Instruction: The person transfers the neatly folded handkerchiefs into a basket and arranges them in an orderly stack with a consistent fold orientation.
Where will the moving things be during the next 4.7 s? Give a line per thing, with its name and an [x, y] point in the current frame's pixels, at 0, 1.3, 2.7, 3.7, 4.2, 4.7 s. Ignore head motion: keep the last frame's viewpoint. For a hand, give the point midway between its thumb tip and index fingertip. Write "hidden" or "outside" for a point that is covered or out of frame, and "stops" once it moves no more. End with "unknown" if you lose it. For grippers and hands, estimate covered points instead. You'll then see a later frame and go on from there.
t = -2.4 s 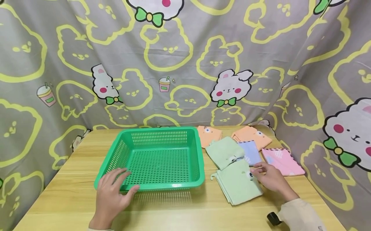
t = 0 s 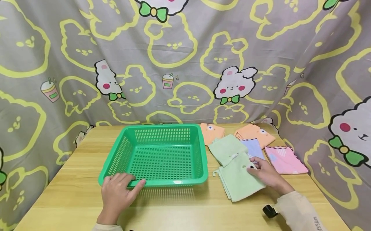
folded light green handkerchief: [241, 178] [243, 174] [244, 169] [243, 165] [242, 163] [240, 161]
right hand: [248, 166] [247, 160] [248, 157] [247, 152] [246, 149] [245, 148]

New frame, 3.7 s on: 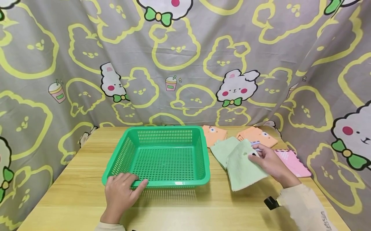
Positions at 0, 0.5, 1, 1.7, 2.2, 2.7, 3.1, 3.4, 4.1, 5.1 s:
folded light green handkerchief: [245, 167] [244, 165] [242, 162] [241, 160] [241, 158] [240, 157] [238, 155] [237, 154] [234, 151] [231, 148]
right hand: [249, 154] [248, 151] [247, 150] [245, 148] [245, 146] [243, 144] [242, 143] [241, 141] [238, 138] [236, 135]

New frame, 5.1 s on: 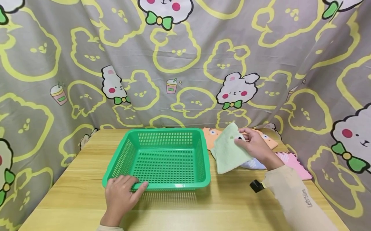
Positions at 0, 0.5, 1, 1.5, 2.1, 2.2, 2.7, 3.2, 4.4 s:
folded light green handkerchief: [231, 150] [230, 148] [227, 146] [224, 146] [221, 145] [221, 145] [217, 142] [216, 142] [211, 142]
right hand: [236, 137] [235, 136] [232, 133] [230, 132] [226, 131] [225, 131] [222, 129] [221, 129] [216, 129]

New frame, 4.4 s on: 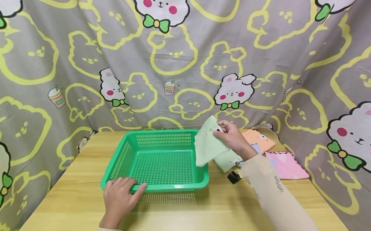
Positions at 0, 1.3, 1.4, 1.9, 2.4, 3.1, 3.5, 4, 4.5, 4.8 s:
folded light green handkerchief: [209, 142] [204, 144] [204, 144] [201, 144] [200, 144] [197, 143] [195, 144] [192, 145] [189, 147] [188, 147]
right hand: [214, 130] [208, 131] [208, 131] [206, 131] [203, 131] [201, 131] [199, 131] [195, 132] [192, 133] [191, 133]

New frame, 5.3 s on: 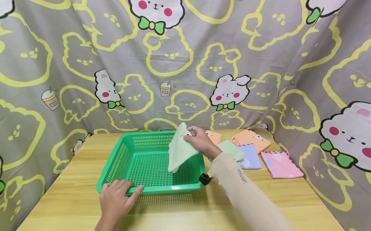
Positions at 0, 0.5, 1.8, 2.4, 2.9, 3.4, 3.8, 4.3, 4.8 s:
folded light green handkerchief: [181, 149] [177, 149] [172, 156] [170, 159] [166, 159] [162, 158] [167, 161] [168, 161] [170, 162]
right hand: [184, 135] [180, 136] [176, 144] [174, 149] [171, 149] [169, 151] [172, 153] [175, 153] [177, 154]

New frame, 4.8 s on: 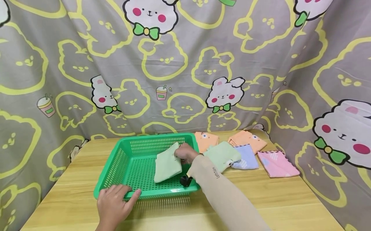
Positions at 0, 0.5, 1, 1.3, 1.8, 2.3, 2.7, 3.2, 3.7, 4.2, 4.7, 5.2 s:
right hand: [174, 156] [177, 154] [178, 153] [178, 152] [177, 150] [174, 148] [175, 141] [186, 132] [201, 127] [215, 128] [222, 133] [226, 140]

